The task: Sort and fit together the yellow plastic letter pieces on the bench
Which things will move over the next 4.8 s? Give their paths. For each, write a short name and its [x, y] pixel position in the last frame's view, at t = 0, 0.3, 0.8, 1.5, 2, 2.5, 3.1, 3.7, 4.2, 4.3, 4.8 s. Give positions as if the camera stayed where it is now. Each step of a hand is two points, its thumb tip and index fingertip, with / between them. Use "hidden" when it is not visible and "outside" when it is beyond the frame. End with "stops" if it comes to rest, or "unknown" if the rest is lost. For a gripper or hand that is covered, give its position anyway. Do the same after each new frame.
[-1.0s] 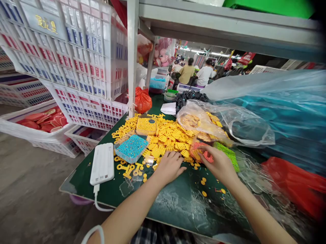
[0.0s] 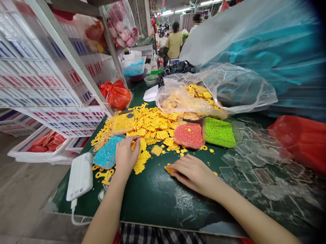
yellow ridged square plastic piece: [171, 170] [170, 170] [168, 172] [167, 175] [166, 176] [167, 175] [167, 177] [169, 173] [167, 176] [166, 177] [165, 178]
left hand: [138, 139]/[139, 138] [130, 135]/[131, 133] [152, 151]/[152, 142] [116, 161]/[115, 164] [113, 173]/[113, 176] [123, 173]/[122, 179] [132, 159]/[129, 161] [162, 169]/[161, 174] [163, 171]/[162, 170] [163, 171]/[161, 166] [103, 143]/[104, 140]
right hand: [172, 173]/[167, 170] [171, 176]/[167, 168] [171, 177]/[167, 170] [171, 180]/[167, 175] [171, 181]/[166, 174] [172, 179]/[167, 169] [173, 182]/[168, 171] [170, 181]/[171, 170] [166, 184]/[169, 175] stops

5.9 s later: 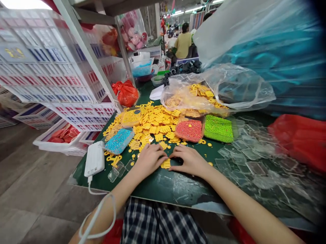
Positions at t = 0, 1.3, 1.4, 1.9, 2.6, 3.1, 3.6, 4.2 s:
left hand: [167, 158]/[165, 158] [165, 151]/[164, 151] [167, 151]/[166, 151] [167, 153]/[164, 153] [147, 133]/[148, 135] [129, 122]/[126, 121] [128, 122]/[125, 121] [146, 118]/[143, 119]

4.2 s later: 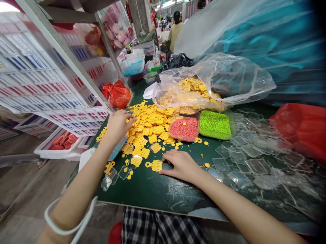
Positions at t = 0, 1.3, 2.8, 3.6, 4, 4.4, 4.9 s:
left hand: [136, 121]/[134, 122] [157, 160]/[162, 157] [188, 131]/[187, 130] [159, 158]/[159, 159] [160, 165]/[161, 164] [157, 160]/[158, 160] [181, 127]/[177, 127]
right hand: [159, 173]/[164, 165] [161, 169]/[163, 165] [158, 164]/[164, 165] [165, 169]/[168, 174] [167, 168]/[167, 173] [168, 168]/[168, 172] [166, 169]/[170, 173]

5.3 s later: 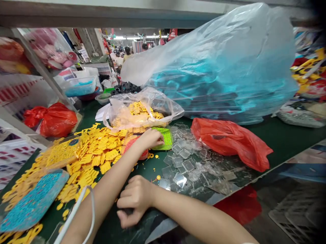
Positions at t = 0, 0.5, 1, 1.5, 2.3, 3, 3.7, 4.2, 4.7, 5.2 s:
left hand: [163, 143]/[162, 143] [164, 143]/[163, 144] [126, 164]/[127, 166] [113, 201]/[114, 202] [113, 207]/[115, 203] [111, 204]/[111, 204] [138, 167]/[136, 167] [179, 187]/[172, 175] [161, 176]/[162, 170] [112, 178]/[115, 164]
right hand: [117, 214]/[128, 207] [116, 217]/[127, 209] [125, 197]/[123, 199] [128, 201]/[118, 206] [125, 206]/[118, 210] [124, 206]/[121, 210] unknown

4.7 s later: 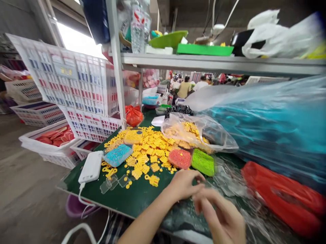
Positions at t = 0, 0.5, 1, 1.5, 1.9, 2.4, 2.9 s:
clear square plastic cover: hidden [168, 161] [159, 168] [155, 178] stops
left hand: [203, 187]/[205, 183] [167, 164]/[173, 156] [158, 176]/[164, 168] [154, 184]/[157, 174] [154, 186]/[158, 175] [154, 183]/[157, 175] [157, 184]/[157, 176]
right hand: [194, 202]/[191, 206] [167, 155]/[163, 160] [158, 169]/[158, 174] [159, 183]/[161, 176] [158, 184]/[161, 178] [158, 184]/[161, 180] [158, 176]/[161, 178]

